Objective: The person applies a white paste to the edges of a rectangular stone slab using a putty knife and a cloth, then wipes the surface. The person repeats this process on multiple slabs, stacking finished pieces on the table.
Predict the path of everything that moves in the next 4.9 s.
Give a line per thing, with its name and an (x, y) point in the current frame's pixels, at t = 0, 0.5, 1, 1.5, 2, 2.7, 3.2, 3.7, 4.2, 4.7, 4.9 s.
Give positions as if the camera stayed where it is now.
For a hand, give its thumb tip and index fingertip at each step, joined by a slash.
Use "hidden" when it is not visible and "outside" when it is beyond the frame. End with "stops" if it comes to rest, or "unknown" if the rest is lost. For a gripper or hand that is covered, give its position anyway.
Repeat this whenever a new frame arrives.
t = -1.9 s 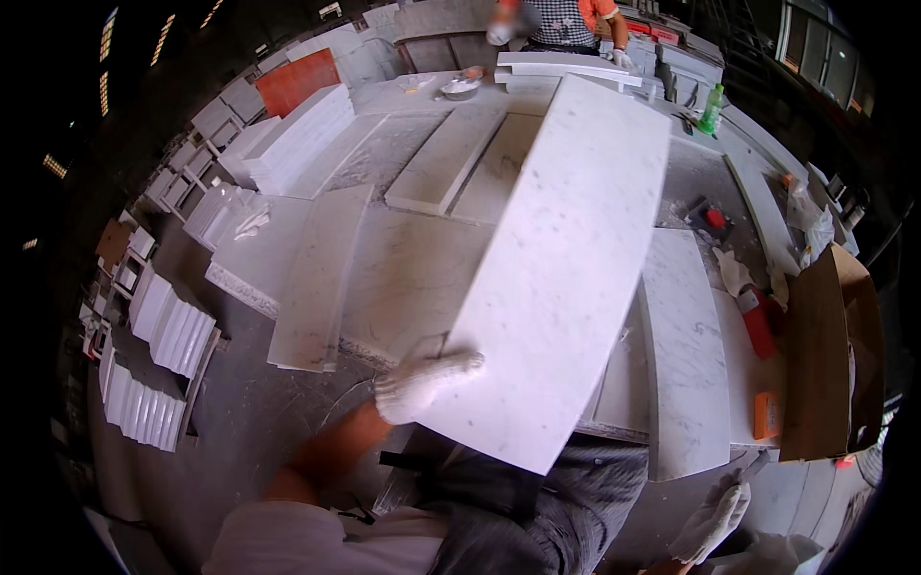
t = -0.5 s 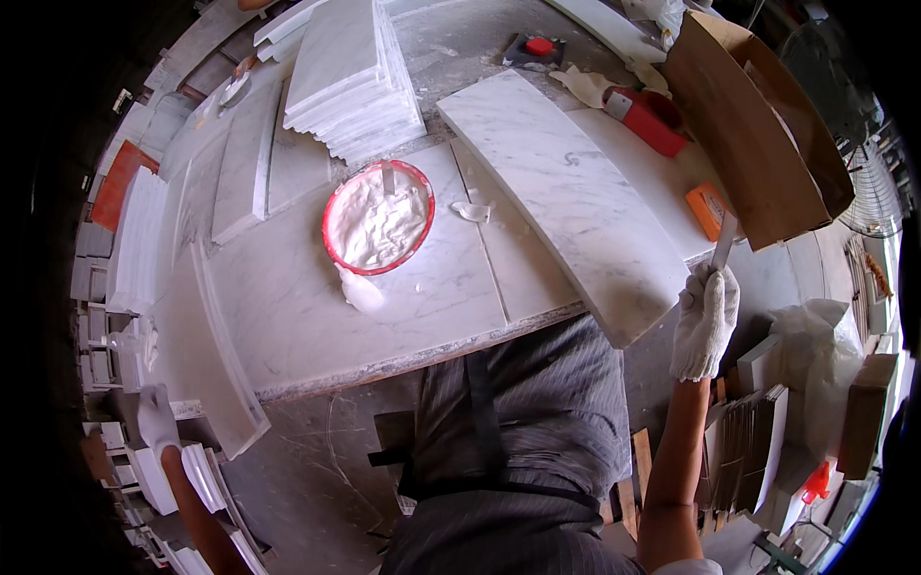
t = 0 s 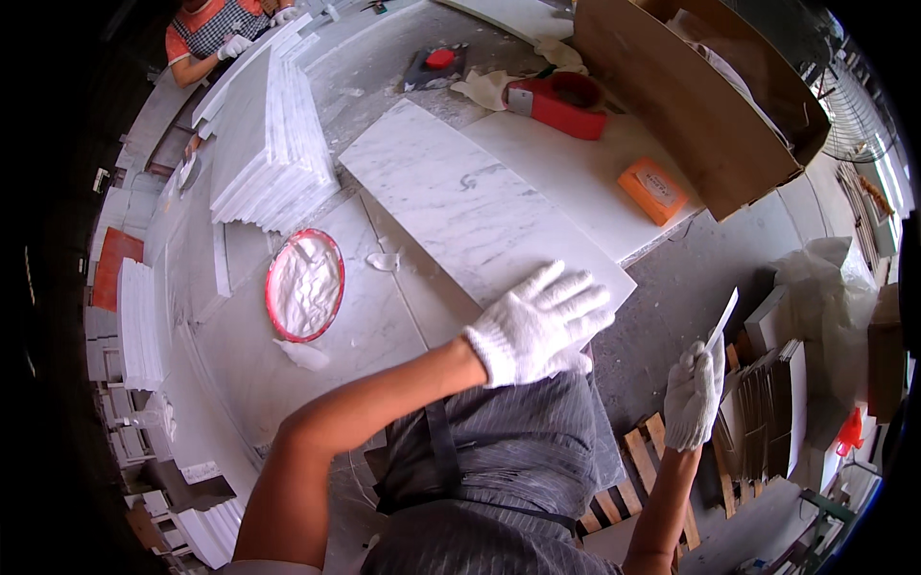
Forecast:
metal putty knife: (722, 319) (713, 336) (418, 263) (331, 299) (336, 303) (578, 304) (631, 305) (642, 303) (636, 294) (604, 288) (610, 274)
thin white cloth wad: (304, 354) (304, 354) (304, 354) (304, 354) (304, 354) (298, 355) (384, 341) (446, 342) (528, 265) (536, 263) (538, 263)
left hand: (589, 367)/(609, 307) (538, 221)/(524, 169) (480, 417)/(470, 404) (332, 374)/(295, 367) (334, 372)/(296, 362) (322, 360)/(306, 353) (421, 354)/(400, 342) (473, 359)/(453, 339) (547, 281)/(523, 247) (554, 283)/(533, 254) (554, 283)/(531, 255)
right hand: (706, 354)/(711, 326) (696, 348)/(689, 337) (456, 286)/(450, 260) (347, 303)/(346, 292) (351, 306)/(352, 293) (608, 322)/(608, 311) (650, 331)/(653, 318) (647, 331)/(653, 307) (644, 325)/(647, 299) (631, 319)/(621, 289) (637, 304)/(629, 276)

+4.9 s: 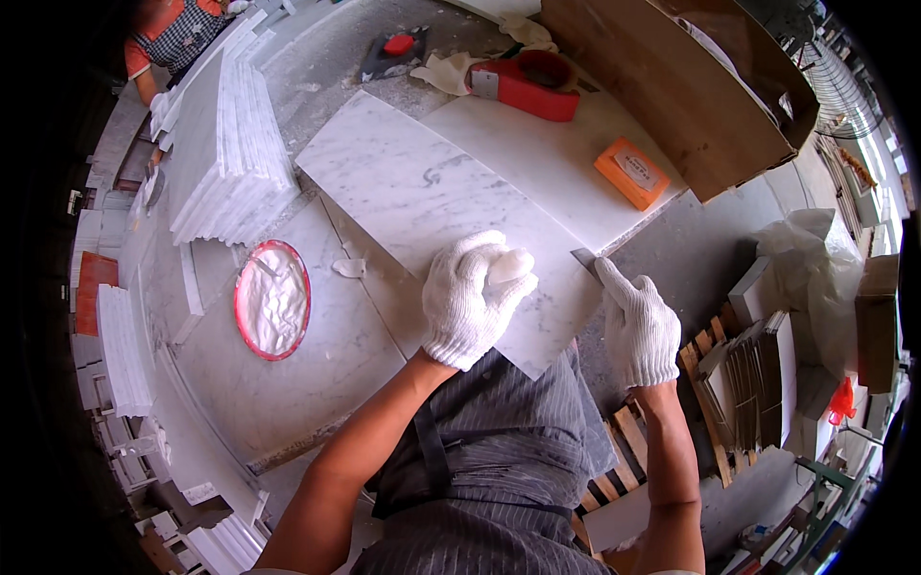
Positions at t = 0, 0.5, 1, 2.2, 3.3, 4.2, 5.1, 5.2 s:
metal putty knife: (589, 264) (592, 271) (588, 277) (627, 274) (650, 295) stops
thin white cloth wad: (509, 264) (507, 263) (507, 263) (532, 259) (544, 267) stops
left hand: (528, 279)/(501, 252) (530, 277)/(500, 248) (526, 278)/(497, 245) (507, 267)/(513, 232) (511, 267)/(533, 239) (517, 269)/(542, 245) stops
right hand: (619, 295)/(609, 265) (615, 310)/(605, 274) (619, 312)/(605, 279) (639, 307)/(644, 277) (652, 326)/(663, 299) stops

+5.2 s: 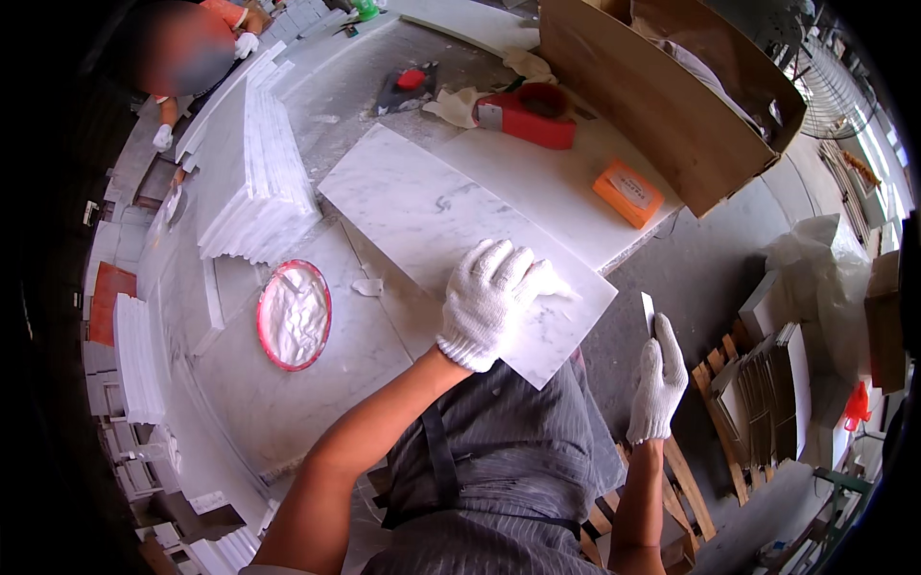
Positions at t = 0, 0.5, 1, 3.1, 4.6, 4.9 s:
metal putty knife: (649, 315) (658, 312) (640, 292) (394, 379) (434, 416) (444, 454)
thin white cloth wad: (551, 283) (534, 279) (353, 347) (352, 372) (315, 382) (315, 382)
left hand: (524, 290)/(544, 265) (519, 292)/(515, 260) (358, 358)/(336, 337) (365, 378)/(345, 367) (323, 412)/(287, 394) (482, 386)/(454, 328)
right hand: (651, 343)/(661, 318) (663, 340)/(671, 318) (634, 325)/(633, 300) (425, 370)/(420, 359) (465, 423)/(457, 416) (484, 454)/(473, 439)

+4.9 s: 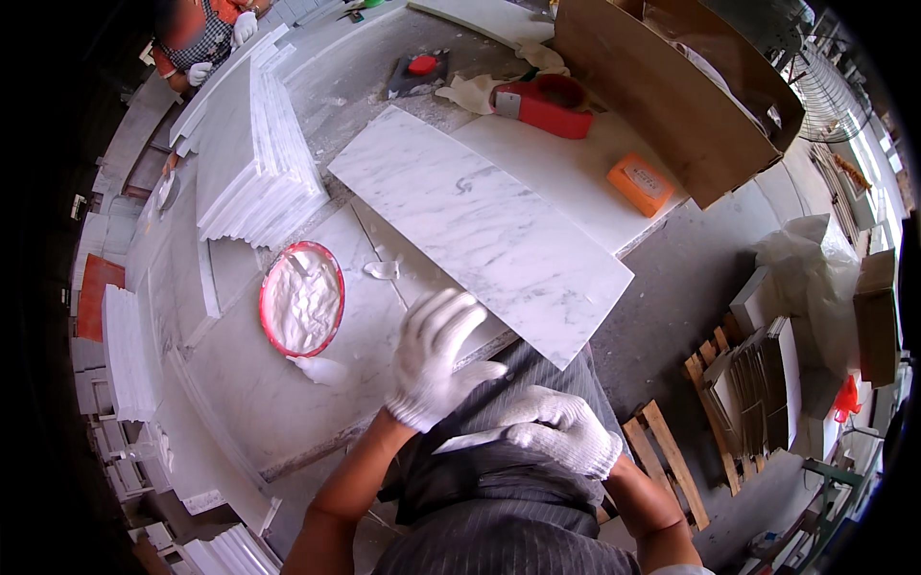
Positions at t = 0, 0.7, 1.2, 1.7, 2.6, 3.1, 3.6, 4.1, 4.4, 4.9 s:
metal putty knife: (471, 440) (668, 326) (670, 302) (677, 301) (662, 282) (658, 282) (653, 276) (639, 264) (630, 260) (604, 263)
left hand: (506, 369)/(478, 310) (603, 290)/(606, 240) (608, 322)/(615, 264) (612, 325)/(624, 271) (612, 318)/(617, 269) (613, 315)/(614, 269) (613, 317)/(617, 272) (613, 319)/(617, 271) (611, 323)/(616, 274) (586, 391)/(592, 348)
right hand: (512, 437)/(499, 423) (678, 350)/(666, 340) (680, 314)/(657, 329) (679, 311)/(660, 315) (669, 296)/(649, 307) (665, 296)/(646, 308) (661, 295)/(645, 300) (651, 286)/(641, 274) (645, 282)/(636, 274) (628, 286)/(625, 270)

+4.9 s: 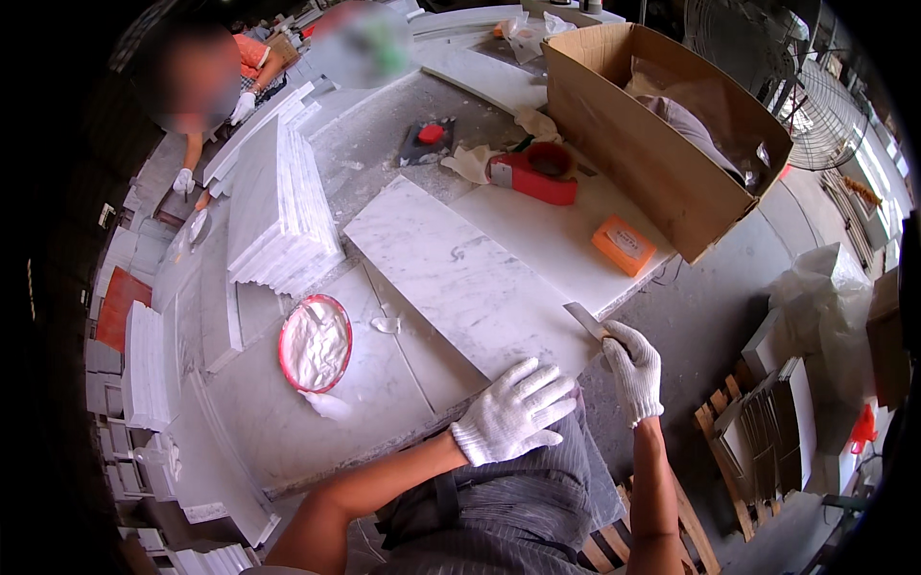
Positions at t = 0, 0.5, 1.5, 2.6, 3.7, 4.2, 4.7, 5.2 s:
metal putty knife: (587, 322) (580, 320) (573, 322) (569, 327) (571, 333) (659, 357) stops
left hand: (562, 440)/(570, 401) (549, 437)/(555, 407) (546, 419)/(561, 408) (548, 418)/(561, 409) (546, 421)/(560, 406) (594, 378)/(597, 320) (520, 232)/(513, 206) (562, 307)/(540, 254)
right hand: (609, 343)/(607, 328) (607, 342)/(602, 321) (600, 351)/(591, 320) (598, 350)/(585, 323) (603, 355)/(591, 333) (661, 381)/(667, 364) (666, 386)/(673, 368) (665, 385)/(673, 371)

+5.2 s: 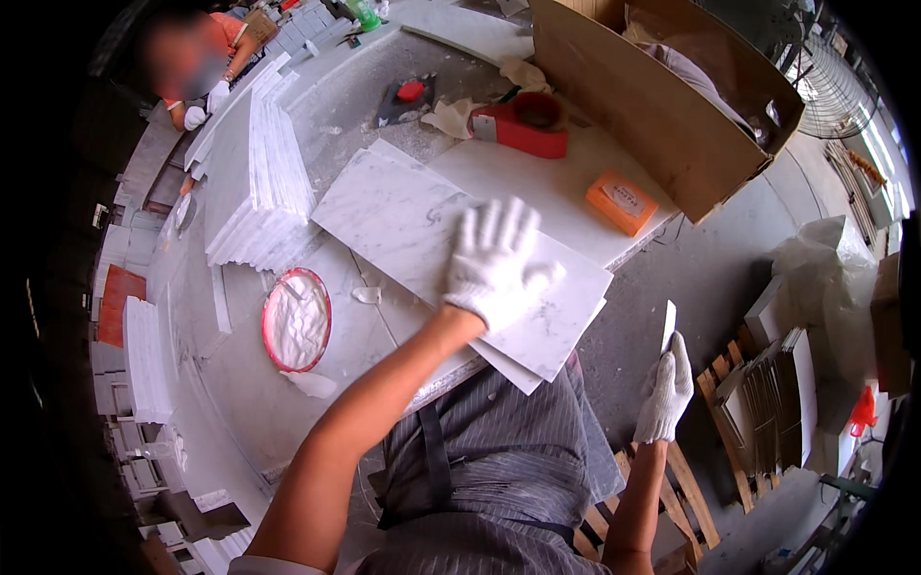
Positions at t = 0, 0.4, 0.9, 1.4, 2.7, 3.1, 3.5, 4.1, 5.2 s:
gray-veined white marble slab: (460, 256) (461, 249) (461, 249) (461, 249) (461, 249) (461, 249) (461, 249) (451, 246) (460, 237)
metal putty knife: (668, 328) (677, 329) (665, 320) (661, 323) (652, 312) (651, 301) (625, 257) (603, 259) (667, 257)
small crumpled white scrap: (367, 295) (367, 295) (367, 295) (383, 289) (566, 314) (381, 290) (404, 338) hidden (407, 333)
left hand: (556, 269)/(531, 211) (599, 447)/(627, 439) (423, 324)/(397, 303) (394, 299)/(388, 293) (561, 318)/(548, 329) (398, 326)/(394, 301) (390, 325)/(383, 311) (513, 280)/(502, 222) (591, 440)/(613, 395)
right hand: (668, 354)/(678, 339) (678, 354)/(685, 337) (667, 347)/(674, 329) (662, 349)/(670, 333) (655, 339)/(660, 323) (641, 330)/(635, 319) (625, 286)/(622, 286) (600, 284)/(599, 272) (659, 285)/(654, 275)

